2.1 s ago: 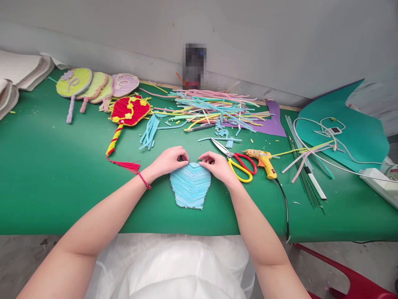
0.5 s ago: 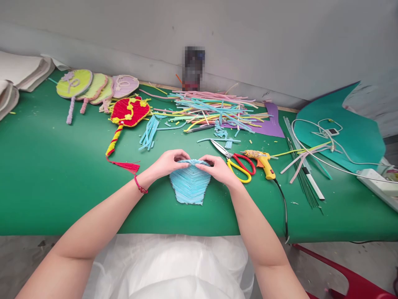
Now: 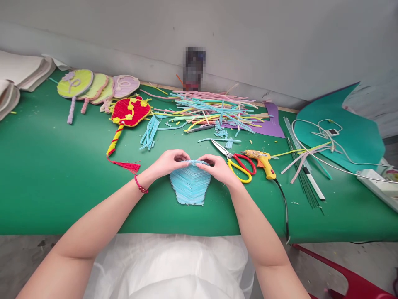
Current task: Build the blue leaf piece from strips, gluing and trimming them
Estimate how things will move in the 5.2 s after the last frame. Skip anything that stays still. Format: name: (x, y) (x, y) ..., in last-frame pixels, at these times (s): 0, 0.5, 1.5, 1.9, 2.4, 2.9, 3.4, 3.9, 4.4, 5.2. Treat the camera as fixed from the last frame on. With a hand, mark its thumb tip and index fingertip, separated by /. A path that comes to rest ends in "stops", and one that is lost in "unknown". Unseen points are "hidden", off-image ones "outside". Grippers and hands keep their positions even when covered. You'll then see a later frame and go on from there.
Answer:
light blue pipe-cleaner strip: (219, 140) (219, 140) (219, 140) (219, 140) (219, 140) (219, 140) (219, 140) (219, 140) (220, 140) (206, 123)
left hand: (192, 164)/(190, 163) (191, 161)/(190, 163) (190, 161)/(189, 164) (189, 162)/(189, 164) (189, 160)/(188, 161) (193, 165)/(193, 162) (192, 165)/(192, 167) (190, 157)/(193, 161) (185, 165)/(185, 165) (182, 164)/(184, 164)
right hand: (197, 165)/(197, 164) (196, 166)/(196, 164) (193, 165)/(194, 165) (193, 165)/(195, 165) (201, 159)/(200, 159) (199, 160)/(199, 163) (196, 164)/(197, 165) (218, 151)/(215, 148) (221, 148)/(219, 146) (206, 126)/(201, 127)

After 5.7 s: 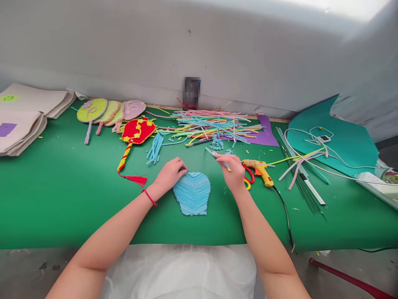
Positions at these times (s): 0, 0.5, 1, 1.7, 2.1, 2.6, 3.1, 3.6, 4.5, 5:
blue pipe-cleaner leaf piece: (192, 193) (196, 193) (195, 191) (193, 194) (194, 191) (195, 190) (194, 183) (194, 182) (194, 183) (193, 187)
light blue pipe-cleaner strip: (218, 158) (209, 161) (205, 172) (204, 170) (209, 168) (214, 163) (211, 165) (212, 165) (205, 166) (203, 169)
left hand: (186, 170)/(187, 172) (200, 181)/(201, 177) (192, 168)/(188, 170) (190, 181)/(187, 176) (194, 175)/(190, 173) (194, 176)/(193, 170) (194, 168)/(190, 166) (191, 162)/(191, 167) (194, 167)/(195, 166) (190, 170)/(192, 168)
right hand: (222, 161)/(217, 162) (209, 171)/(198, 169) (205, 175)/(201, 174) (207, 171)/(206, 173) (210, 167)/(210, 170) (206, 170)/(208, 168) (204, 170)/(205, 173) stops

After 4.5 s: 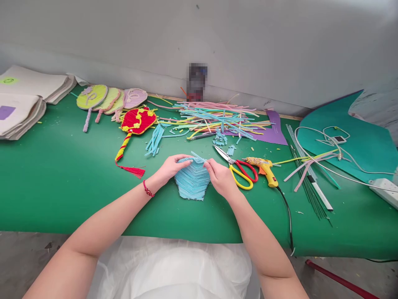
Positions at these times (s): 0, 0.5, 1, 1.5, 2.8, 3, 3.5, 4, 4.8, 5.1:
light blue pipe-cleaner strip: (205, 161) (203, 165) (199, 170) (200, 171) (202, 165) (202, 166) (205, 163) stops
left hand: (193, 161)/(194, 161) (190, 165)/(192, 163) (189, 168)/(193, 163) (191, 168)/(193, 161) (190, 154)/(191, 154) (191, 158)/(191, 155) (179, 148)/(179, 156) (189, 172)/(186, 167) (192, 164)/(192, 150) (192, 161)/(196, 162)
right hand: (207, 164)/(205, 169) (206, 166)/(206, 170) (202, 171)/(201, 174) (203, 173)/(203, 176) (205, 167)/(204, 171) (205, 166)/(205, 173) (208, 165)/(207, 170) (209, 164)/(209, 171) (210, 162)/(208, 168) (210, 161)/(208, 167)

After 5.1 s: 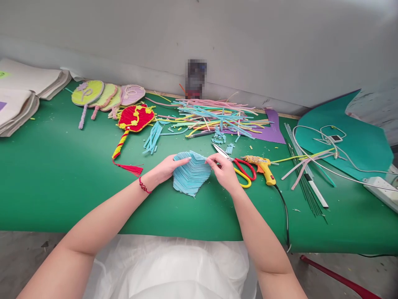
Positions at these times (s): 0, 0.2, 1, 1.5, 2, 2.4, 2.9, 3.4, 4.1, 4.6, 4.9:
light blue pipe-cleaner strip: (205, 159) (206, 159) (202, 162) (200, 162) (198, 164) (199, 164) (200, 165) (199, 166) (199, 167) (196, 163) (195, 162)
right hand: (209, 159)/(207, 165) (209, 159)/(207, 165) (205, 164)/(203, 167) (204, 165)/(202, 167) (202, 166)/(200, 168) (203, 166)/(201, 169) (204, 167)/(202, 170) (203, 167)/(201, 171) (202, 168)/(201, 171) (198, 165)/(197, 164) (198, 163)/(196, 163)

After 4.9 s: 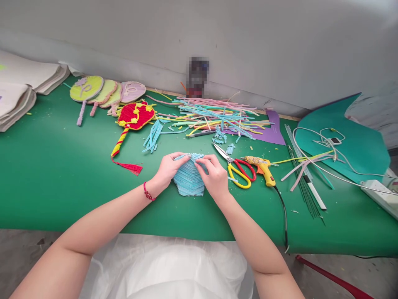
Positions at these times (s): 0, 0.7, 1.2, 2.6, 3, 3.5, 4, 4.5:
light blue pipe-cleaner strip: (196, 162) (196, 162) (197, 162) (206, 162) (208, 162) (214, 155) stops
right hand: (199, 163)/(196, 162) (199, 163)/(195, 162) (200, 163)/(196, 163) (211, 161)/(209, 162) (211, 160)/(211, 158) (207, 160)/(203, 159) stops

